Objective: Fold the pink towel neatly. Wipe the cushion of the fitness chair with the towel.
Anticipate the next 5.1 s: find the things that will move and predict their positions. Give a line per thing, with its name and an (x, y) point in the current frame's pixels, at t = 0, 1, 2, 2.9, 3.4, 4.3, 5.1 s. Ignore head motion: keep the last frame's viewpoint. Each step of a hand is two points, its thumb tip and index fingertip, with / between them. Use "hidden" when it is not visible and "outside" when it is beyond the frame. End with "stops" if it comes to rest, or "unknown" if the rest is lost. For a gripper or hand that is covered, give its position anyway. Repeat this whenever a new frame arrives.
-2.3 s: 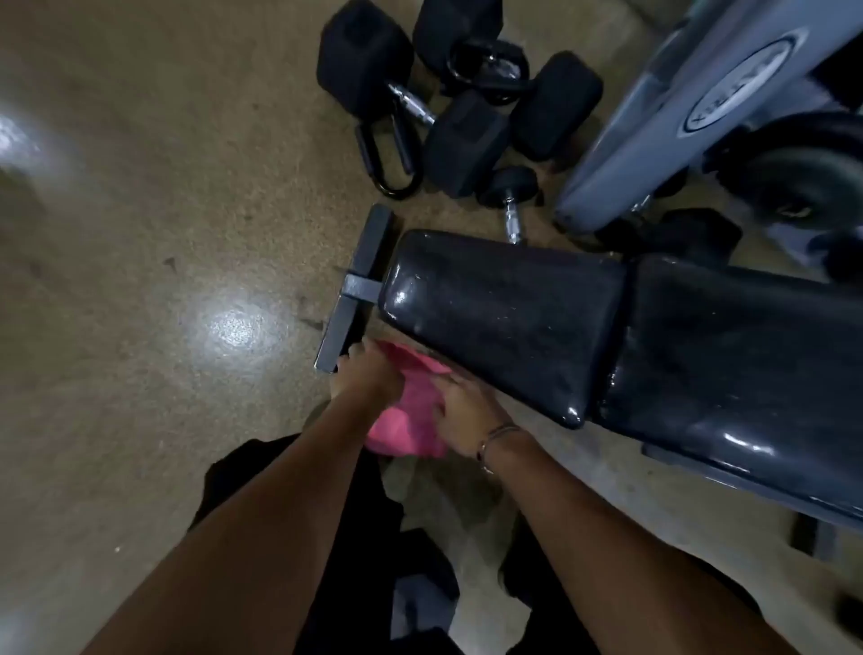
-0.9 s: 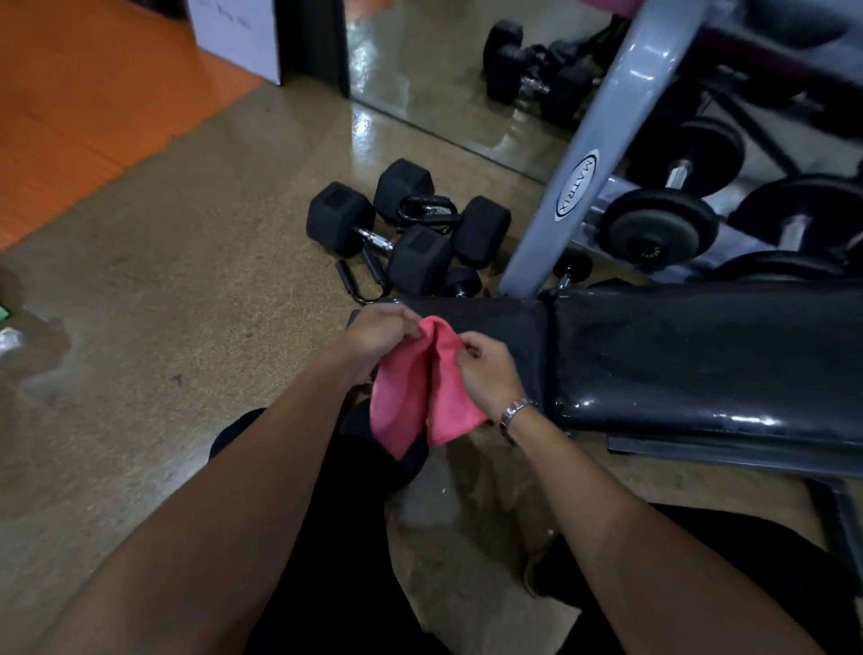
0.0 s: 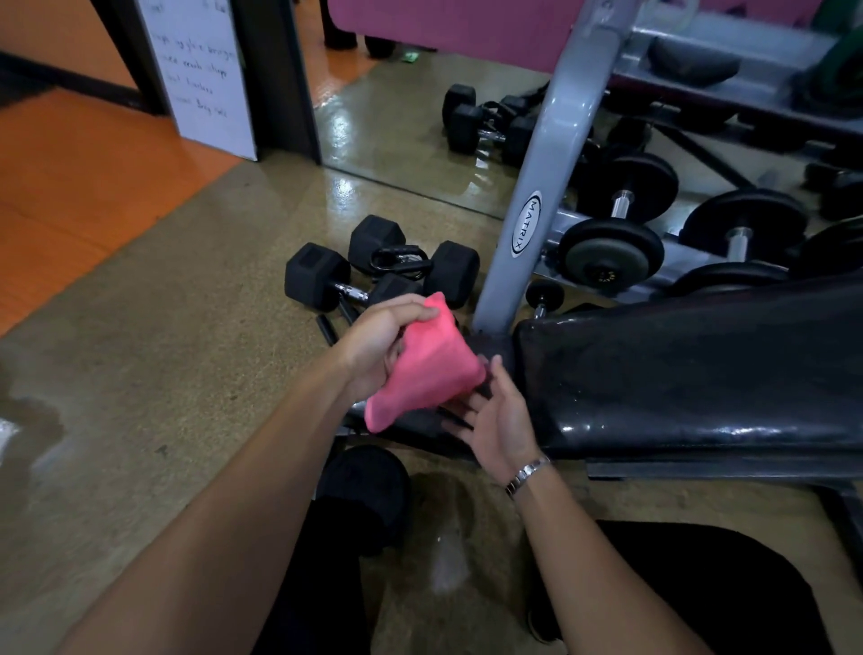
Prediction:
pink towel: (429, 366) (427, 392) (455, 349) (452, 350) (358, 403) (346, 382) (346, 386)
left hand: (437, 318)/(437, 320) (445, 346)/(454, 339) (467, 320)/(481, 290) (419, 319)/(411, 321) (346, 356)/(352, 343) (365, 358)/(358, 343) (372, 376)/(361, 355)
right hand: (492, 359)/(464, 359) (456, 352)/(466, 313) (469, 332)/(480, 311) (496, 338)/(490, 336) (395, 399)/(391, 399) (450, 402)/(446, 390) (469, 428)/(458, 398)

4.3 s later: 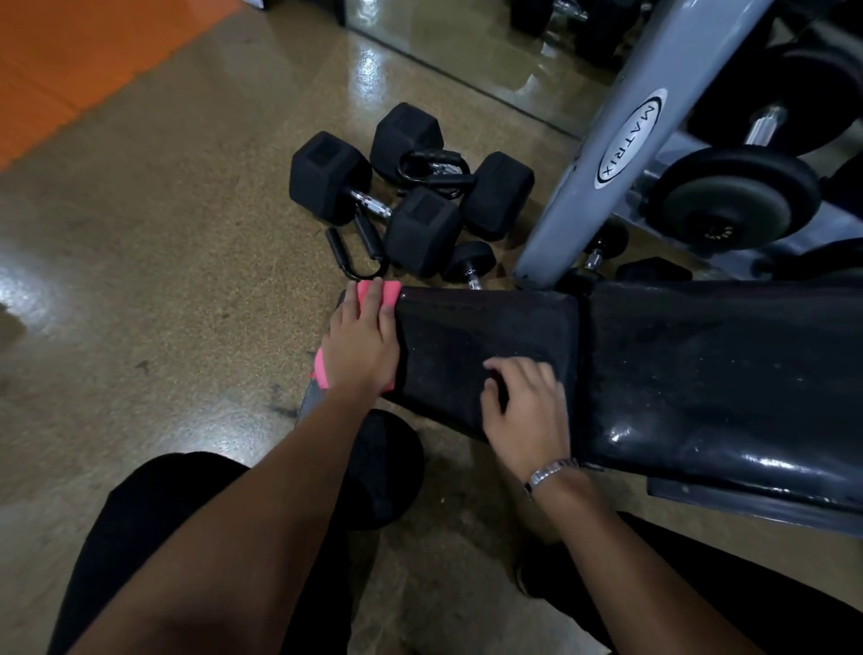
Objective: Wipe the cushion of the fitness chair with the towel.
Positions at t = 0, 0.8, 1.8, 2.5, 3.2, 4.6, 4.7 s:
pink towel: (357, 334) (357, 340) (373, 327) (381, 324) (387, 343) (409, 332) (407, 329)
left hand: (385, 306)/(377, 282) (392, 332)/(380, 300) (407, 317)/(403, 285) (419, 323)/(415, 288) (428, 337)/(428, 301) (467, 329)/(468, 298) (464, 323)/(469, 293)
right hand: (493, 385)/(488, 366) (512, 418)/(502, 377) (511, 412)/(503, 371) (510, 414)/(501, 374) (510, 417)/(502, 377) (517, 392)/(510, 369) (521, 394)/(514, 373)

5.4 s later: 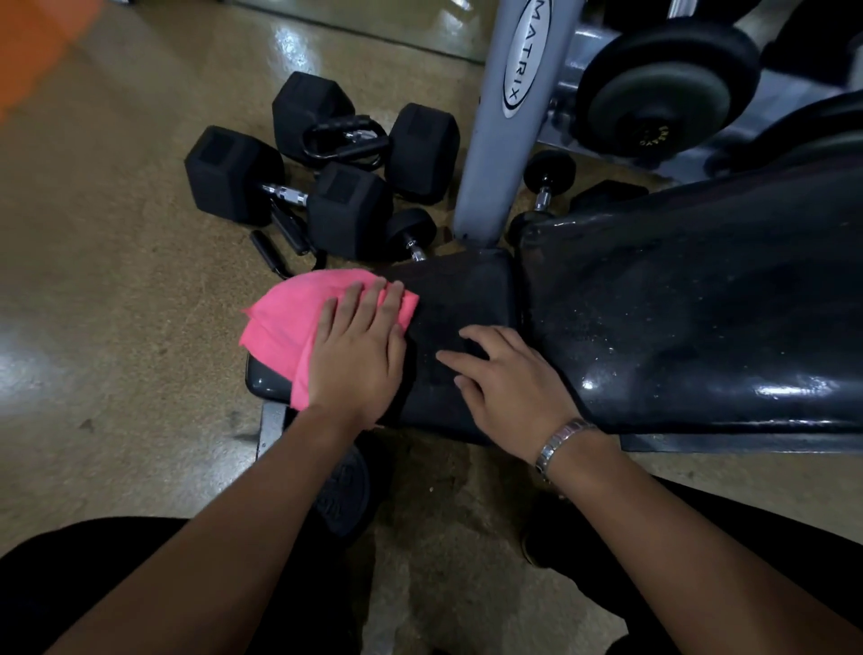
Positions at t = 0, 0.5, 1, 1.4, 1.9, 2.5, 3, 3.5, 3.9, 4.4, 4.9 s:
pink towel: (321, 332) (328, 329) (333, 328) (332, 320) (355, 370) (373, 378) (370, 368) (381, 358) (376, 325) (385, 290) (403, 288)
left hand: (392, 328)/(391, 288) (399, 349)/(382, 321) (391, 343)/(388, 318) (384, 320)/(379, 297) (402, 391)/(404, 355) (415, 415)/(425, 381) (420, 386)/(419, 350) (433, 396)/(438, 356) (413, 353)/(425, 327) (432, 296)/(446, 276) (421, 305)/(444, 283)
right hand: (463, 378)/(444, 352) (465, 379)/(445, 352) (466, 379)/(444, 351) (467, 382)/(445, 354) (477, 378)/(457, 350) (500, 376)/(466, 351) (508, 370)/(472, 349) (501, 372)/(471, 349) (502, 388)/(476, 362) (500, 383)/(475, 358) (497, 395)/(476, 367)

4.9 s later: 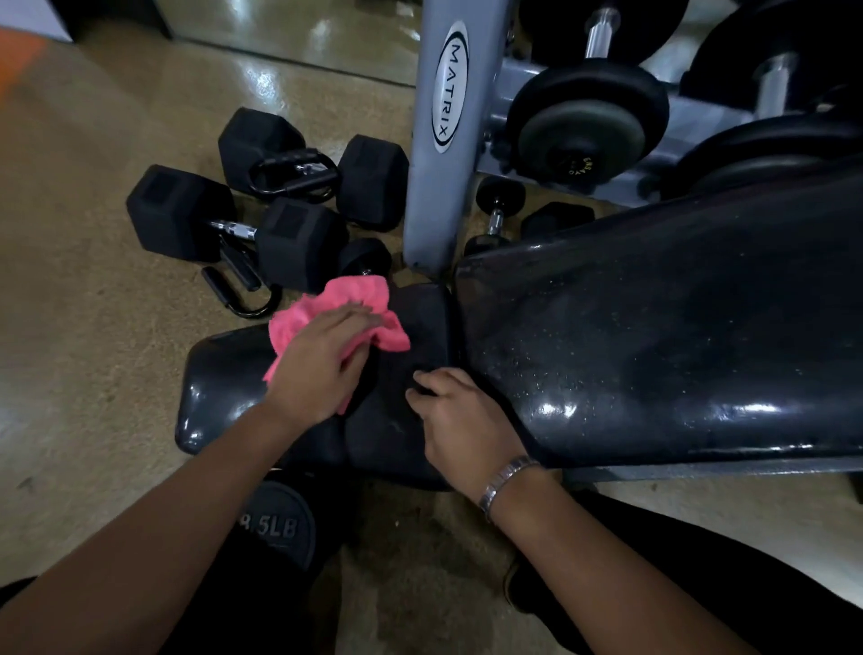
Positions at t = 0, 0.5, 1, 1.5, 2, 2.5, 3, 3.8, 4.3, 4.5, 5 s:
pink towel: (337, 331) (345, 327) (369, 329) (384, 323) (398, 322) (390, 353) (396, 401) (432, 479) (466, 443) (462, 424) (474, 417)
left hand: (357, 347)/(380, 323) (388, 336)/(406, 317) (408, 337)/(428, 311) (418, 342)/(438, 322) (433, 314)/(454, 323) (422, 390)/(440, 365) (444, 460)/(459, 408) (460, 460)/(476, 429) (507, 454)/(520, 401) (501, 428)/(505, 374) (507, 416)/(507, 370)
right hand: (435, 435)/(414, 408) (456, 432)/(429, 409) (507, 372)/(504, 347) (603, 310)/(590, 257) (606, 318)/(589, 261) (608, 319)/(592, 262) (607, 317)/(590, 265) (646, 298)/(635, 253) (702, 303)/(690, 257) stops

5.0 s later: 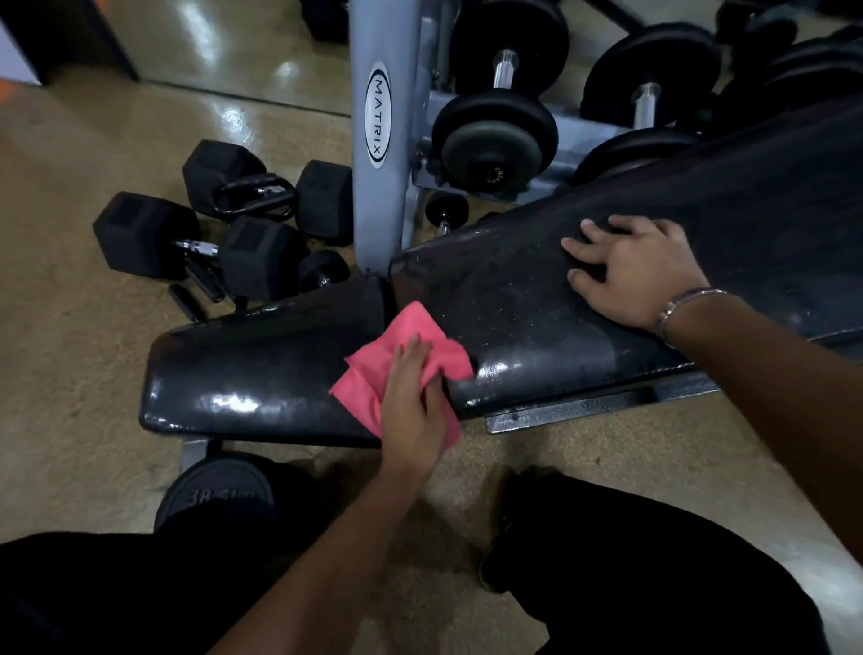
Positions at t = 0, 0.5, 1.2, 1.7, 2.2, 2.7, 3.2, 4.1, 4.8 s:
pink towel: (402, 375) (406, 358) (398, 313) (403, 262) (418, 261) (419, 267) (436, 258) (464, 262) (470, 259)
left hand: (430, 373)/(428, 334) (440, 358)/(442, 324) (421, 317)/(425, 289) (430, 258)/(450, 248) (430, 270)/(444, 254) (433, 291)/(456, 281) (445, 274)/(466, 274) (470, 269)/(491, 273) (474, 276)/(497, 280)
right hand: (571, 269)/(564, 239) (573, 268)/(565, 238) (574, 268)/(566, 238) (572, 269)/(564, 238) (572, 272)/(564, 240) (595, 236)/(583, 212) (618, 265)/(615, 223) stops

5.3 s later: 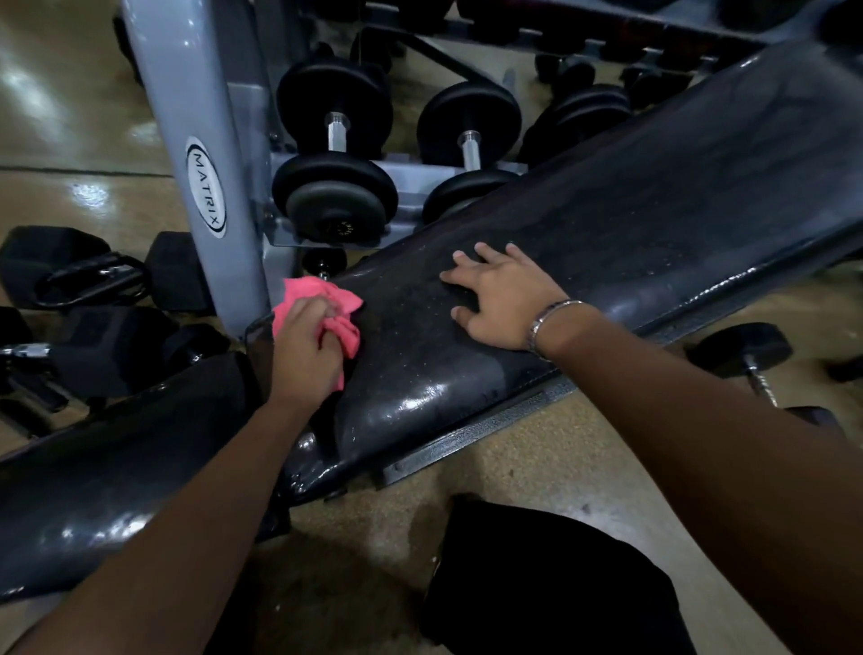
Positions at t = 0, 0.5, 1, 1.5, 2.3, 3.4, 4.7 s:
pink towel: (317, 324) (329, 375) (321, 383) (345, 418) (380, 398) (365, 322) (364, 281)
left hand: (320, 335)/(340, 333) (347, 404)/(366, 391) (343, 416)/(361, 399) (370, 434)/(386, 415) (416, 412)/(427, 397) (383, 332)/(393, 317) (388, 278)/(384, 284)
right hand: (453, 309)/(442, 267) (453, 309)/(442, 267) (454, 307)/(442, 266) (452, 309)/(439, 268) (453, 306)/(441, 267) (450, 306)/(439, 267) (513, 277)/(502, 261)

